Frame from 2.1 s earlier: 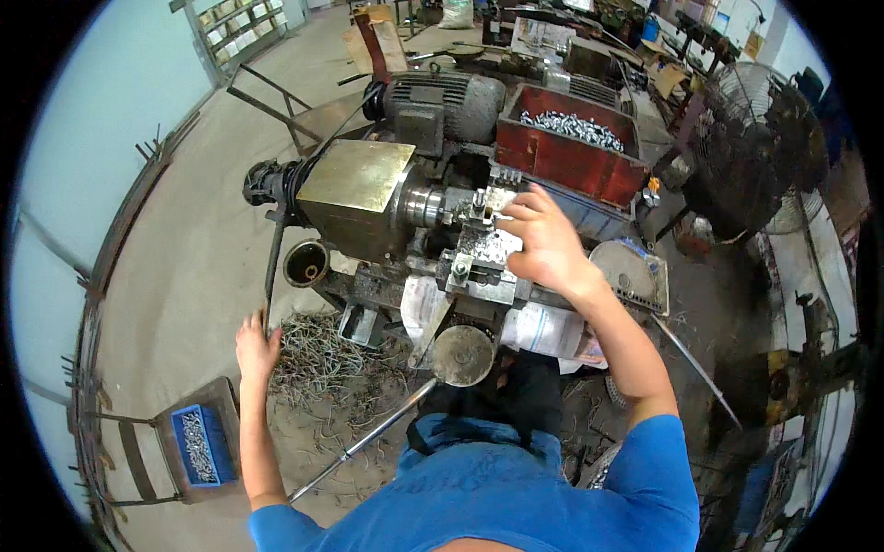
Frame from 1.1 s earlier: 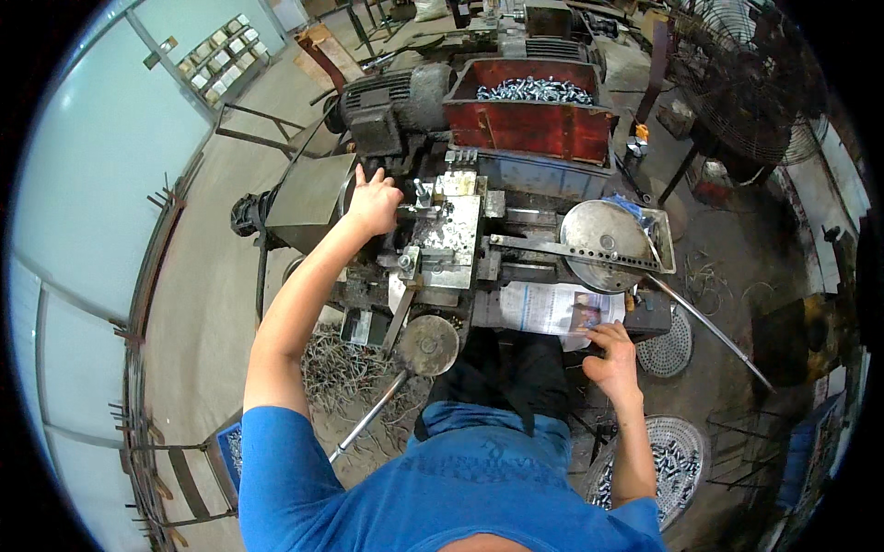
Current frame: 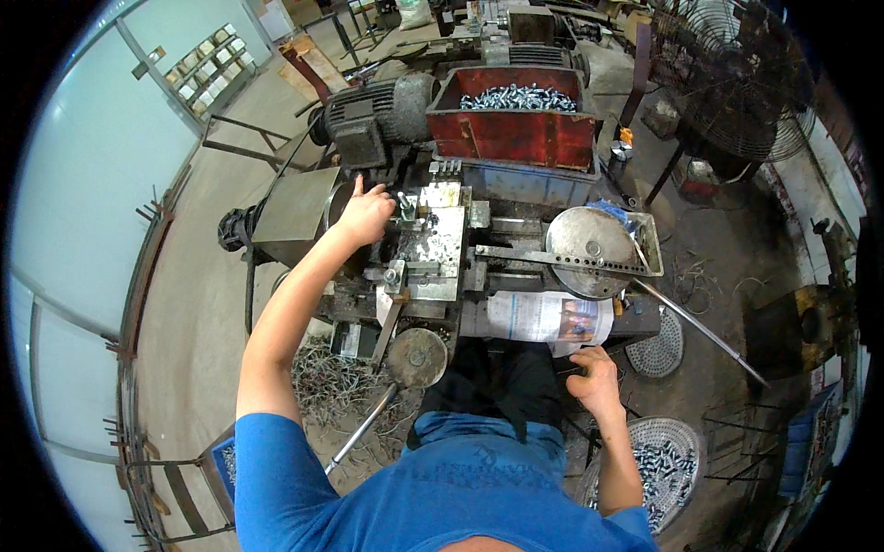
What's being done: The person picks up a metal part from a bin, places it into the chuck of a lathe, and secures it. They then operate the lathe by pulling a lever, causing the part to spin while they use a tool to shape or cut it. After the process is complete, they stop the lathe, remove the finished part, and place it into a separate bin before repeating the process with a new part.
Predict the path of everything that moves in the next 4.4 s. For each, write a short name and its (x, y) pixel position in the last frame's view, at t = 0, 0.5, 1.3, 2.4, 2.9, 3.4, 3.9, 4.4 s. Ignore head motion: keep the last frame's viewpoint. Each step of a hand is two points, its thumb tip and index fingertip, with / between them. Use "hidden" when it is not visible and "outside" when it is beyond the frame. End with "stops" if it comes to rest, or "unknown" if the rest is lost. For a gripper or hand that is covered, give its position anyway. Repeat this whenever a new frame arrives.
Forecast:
long bent clamping lever: (249, 297) (249, 297) (249, 297) (249, 297) (249, 297) (249, 297) (254, 345) (219, 345)
small metal part: hidden hidden (682, 461) (462, 337) (440, 342) (414, 273) (406, 209) (409, 213)
left hand: (380, 223)/(383, 213) (417, 152)/(429, 140) (211, 260)/(204, 248) (442, 347)/(460, 361) (426, 350)/(434, 356) (293, 336)/(291, 323) (281, 397)/(265, 390) (217, 383)/(217, 378)
right hand: (576, 378)/(576, 359) (577, 381)/(577, 362) (665, 464)/(670, 464) (484, 384)/(458, 359) (446, 389)/(423, 363) (426, 297)/(403, 280) (416, 229)/(408, 223) (416, 234)/(406, 225)

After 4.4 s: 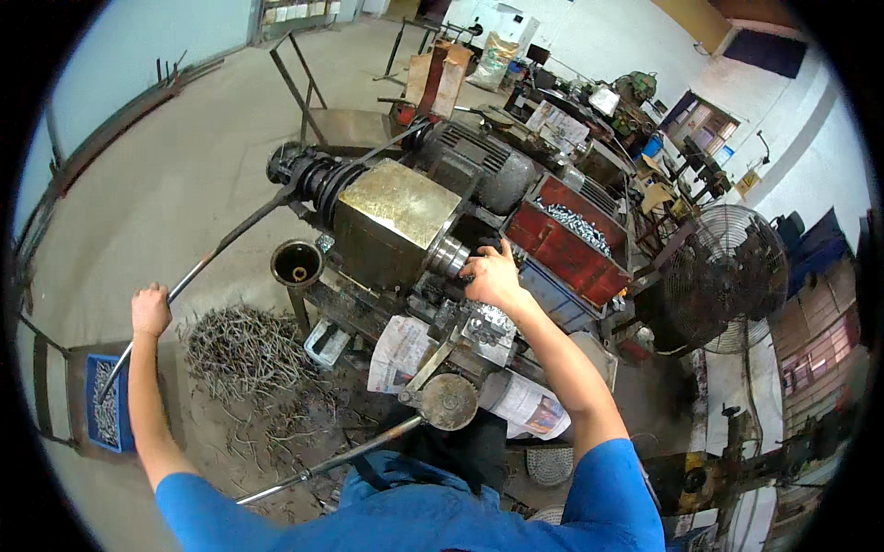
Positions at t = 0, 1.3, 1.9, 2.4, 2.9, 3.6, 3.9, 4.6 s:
long bent clamping lever: (197, 269) (224, 282) stops
straight steel carriage feed lever: (632, 453) (632, 453) (613, 465) (571, 468) (607, 470) (641, 460) stops
steel cross-slide lever with round hub: (331, 462) (331, 462) (363, 440) (360, 434) (364, 436) (349, 454) stops
lathe carriage with tool posts: (489, 328) (489, 328) (455, 306) (471, 308) (469, 308) (491, 316) stops
small black switch handle: hidden (290, 326) hidden hidden hidden (313, 331) (311, 329) hidden
left hand: (161, 305)/(162, 300) (264, 350)/(258, 339) (357, 459)/(351, 438) (346, 448)/(344, 441) (350, 455)/(345, 446) (321, 338)/(304, 339) (311, 347)/(301, 336) (187, 308)/(181, 304)
right hand: (474, 292)/(465, 278) (563, 450)/(560, 416) (613, 480)/(618, 478) (540, 515)/(547, 512) (598, 494)/(612, 490) (547, 482)/(555, 470) (572, 424)/(578, 404) (479, 284)/(472, 276)

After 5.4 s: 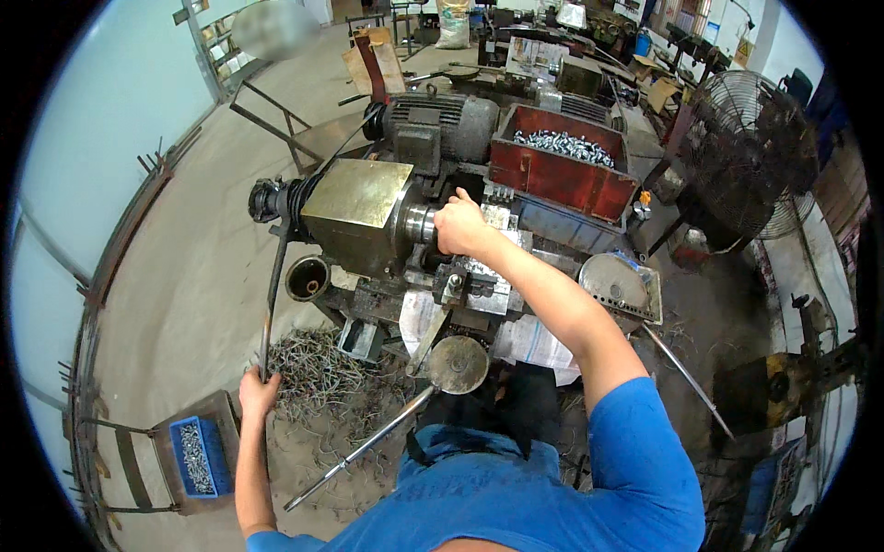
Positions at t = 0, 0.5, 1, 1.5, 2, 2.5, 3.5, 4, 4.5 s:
long bent clamping lever: (271, 304) (270, 302) (251, 312) (254, 315) (259, 365) (259, 365) (268, 330) (222, 316) (236, 323)
small metal part: hidden hidden (629, 483) (625, 470) (524, 370) (481, 355) (448, 227) stops
left hand: (276, 376)/(265, 379) (274, 356)/(272, 361) (262, 341)/(263, 343) (263, 347)/(255, 345) (484, 368)/(474, 353) (479, 354)/(473, 359) (281, 385)/(264, 382) (203, 356)/(199, 352) (320, 348)/(310, 338)
right hand: (452, 240)/(452, 229) (600, 225)/(596, 190) (623, 490)/(627, 481) (613, 486)/(621, 479) (544, 420)/(538, 382) (499, 391)/(476, 366) (462, 247)/(452, 236) (458, 246)/(454, 235) (605, 309)/(594, 276)

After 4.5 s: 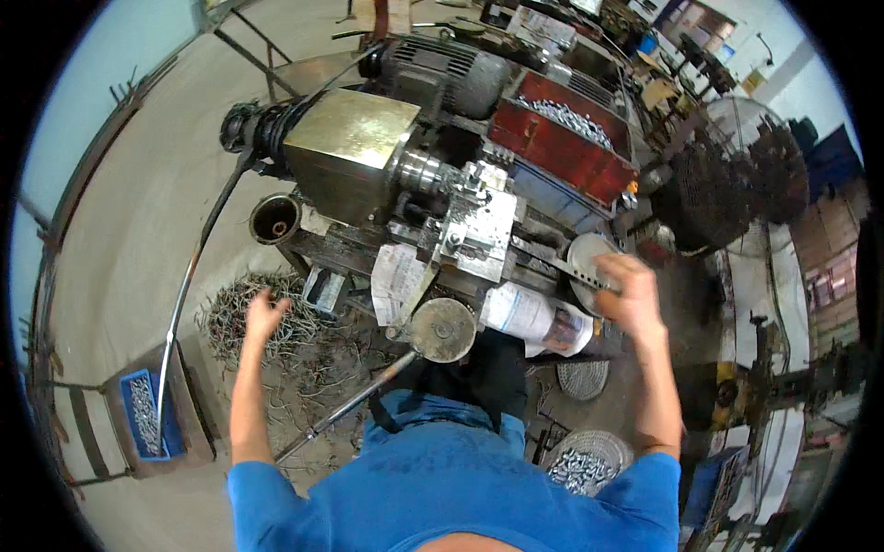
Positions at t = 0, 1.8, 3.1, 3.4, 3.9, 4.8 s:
straight steel carriage feed lever: (666, 377) (666, 377) (587, 386) (582, 385) (652, 366) (653, 371)
steel cross-slide lever with round hub: (348, 406) (348, 406) (364, 377) (364, 376) (343, 404) (343, 404)
lathe carriage with tool posts: (478, 229) (478, 229) (445, 220) (444, 218) (450, 222) (482, 223)
left hand: (282, 298)/(270, 286) (298, 291)/(298, 281) (364, 392)/(363, 377) (363, 389)/(360, 376) (306, 301)/(297, 289) (301, 288)/(291, 277)
right hand: (604, 292)/(598, 258) (740, 477)/(753, 460) (571, 441)/(581, 437) (566, 441)/(578, 435) (631, 370)/(656, 355) (561, 268)/(563, 235)

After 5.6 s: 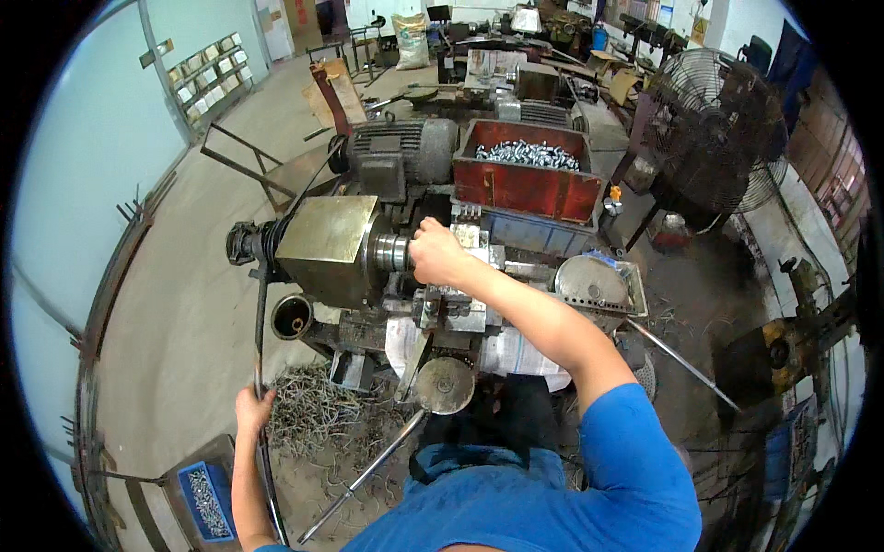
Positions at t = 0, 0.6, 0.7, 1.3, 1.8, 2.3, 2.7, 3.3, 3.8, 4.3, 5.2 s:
long bent clamping lever: (258, 359) (249, 350) (244, 352) (262, 304) (263, 301) (264, 297) (295, 338) (295, 338) (295, 338) (295, 338) (261, 341)
small metal part: hidden hidden hidden hidden hidden (618, 452) (544, 372) (442, 367) (443, 365) (436, 356) (417, 315)
left hand: (272, 394)/(259, 393) (252, 380)/(254, 380) (249, 375)/(250, 375) (275, 371)/(271, 371) (267, 379)/(248, 380) (260, 382)/(246, 378) (417, 362)/(414, 346) (478, 376)/(468, 385) (474, 372)/(459, 383) (323, 353)/(324, 340) (270, 411)/(270, 413)
right hand: (424, 268)/(426, 258) (621, 362)/(627, 341) (658, 409)/(665, 402) (628, 475)/(632, 472) (626, 462)/(633, 458) (623, 461)/(629, 459) (561, 423)/(563, 396) (486, 426)/(484, 404) (489, 413)/(480, 396) (479, 403)/(468, 384) (458, 357)/(456, 345)

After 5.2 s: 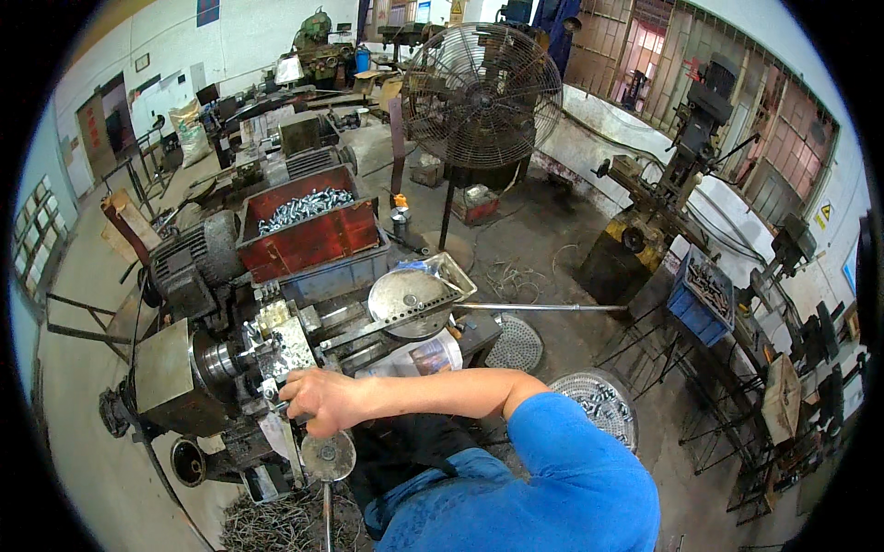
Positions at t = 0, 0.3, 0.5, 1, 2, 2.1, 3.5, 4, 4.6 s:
long bent clamping lever: (174, 497) (174, 496) (172, 496) (191, 521) (187, 519) (189, 521) (169, 532) stops
straight steel carriage feed lever: (539, 306) (539, 306) (539, 306) (539, 306) hidden hidden (538, 306) (495, 374) (532, 336)
lathe carriage with tool posts: (283, 352) (283, 352) (283, 352) (283, 352) (283, 352) (283, 352) (304, 358) (286, 364) (290, 367)
small metal part: (280, 404) (283, 403) (284, 402) (300, 376) (260, 340) (260, 339) (248, 353) stops
left hand: outside outside outside outside outside outside (257, 517)/(247, 514) outside (266, 532)/(266, 533)
right hand: (316, 426)/(309, 416) (319, 422)/(311, 415) (322, 421)/(313, 412) (321, 392)/(298, 381) (265, 362)/(257, 354) (265, 363)/(257, 355) (550, 321)/(551, 305) (523, 416)/(530, 404) (551, 346)/(557, 336)

